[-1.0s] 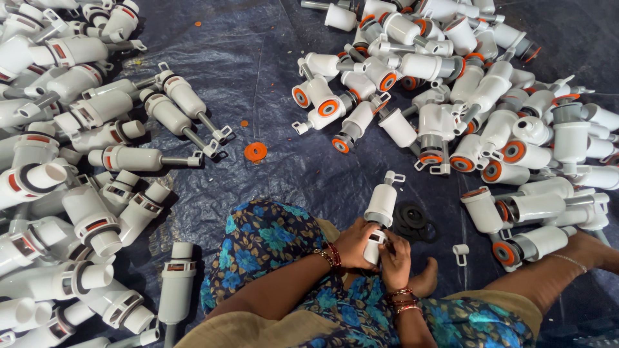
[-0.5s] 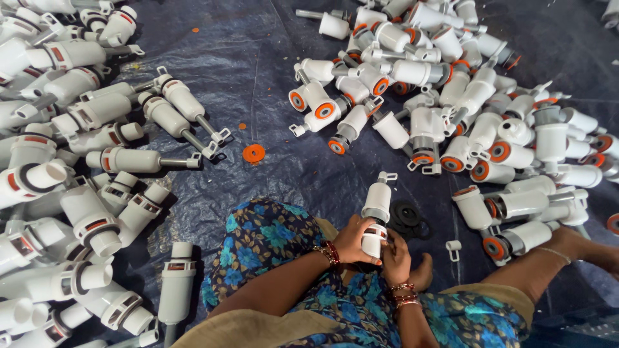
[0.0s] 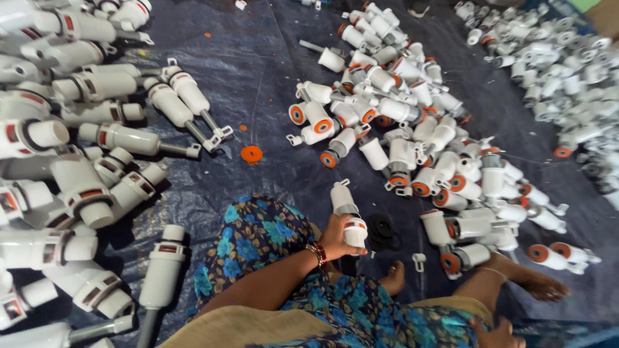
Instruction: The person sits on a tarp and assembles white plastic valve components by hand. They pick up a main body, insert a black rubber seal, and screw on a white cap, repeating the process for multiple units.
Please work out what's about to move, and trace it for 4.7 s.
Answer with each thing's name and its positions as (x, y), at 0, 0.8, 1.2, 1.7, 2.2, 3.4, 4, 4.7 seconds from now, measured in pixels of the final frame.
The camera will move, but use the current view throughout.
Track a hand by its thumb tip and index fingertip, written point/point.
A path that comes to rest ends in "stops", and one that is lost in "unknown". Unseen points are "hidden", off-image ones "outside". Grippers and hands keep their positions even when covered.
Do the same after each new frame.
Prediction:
white plastic valve with slotted cap: (349, 215) (363, 215) (365, 218) (399, 222) (400, 240) (384, 206) (383, 210) (378, 211)
left hand: (363, 253)/(349, 214) (380, 260)/(365, 214) (383, 259)/(369, 214) (438, 279)/(404, 217) (417, 288)/(394, 234) (364, 170)/(382, 188) (380, 191)/(375, 195) (369, 191)/(364, 187)
right hand: (454, 289)/(465, 285) (494, 320)/(502, 323) (478, 326)/(483, 333) (405, 297)/(414, 299) (323, 287)/(320, 279) (368, 239)/(389, 208) (373, 226)/(396, 202) (375, 230)/(394, 206)

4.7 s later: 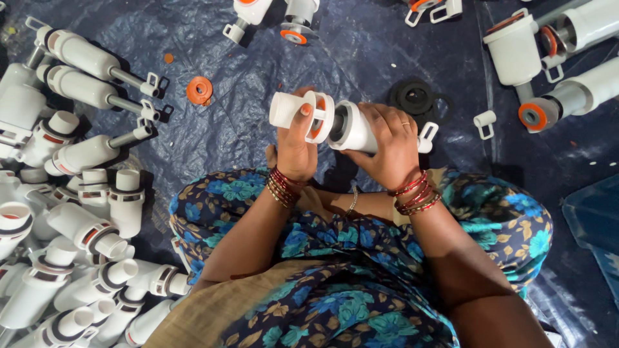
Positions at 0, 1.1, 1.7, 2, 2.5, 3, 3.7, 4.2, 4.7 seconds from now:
white plastic valve with slotted cap: (339, 124) (348, 125) (352, 120) (348, 120) (350, 115) (350, 111) (350, 109) (353, 105) (347, 107)
left hand: (305, 109)/(310, 90) (359, 155)/(346, 111) (356, 142)/(349, 121) (354, 141)/(348, 125) (354, 128)/(344, 110) (352, 122)/(341, 107) (372, 158)/(355, 104) (374, 148)/(350, 98) (372, 143)/(347, 96)
right hand: (345, 150)/(361, 105) (377, 136)/(373, 118) (363, 143)/(363, 122) (360, 142)/(359, 124) (369, 123)/(369, 105) (373, 120)/(371, 102) (369, 121)/(367, 104) (373, 116)/(370, 98) (453, 128)/(467, 109)

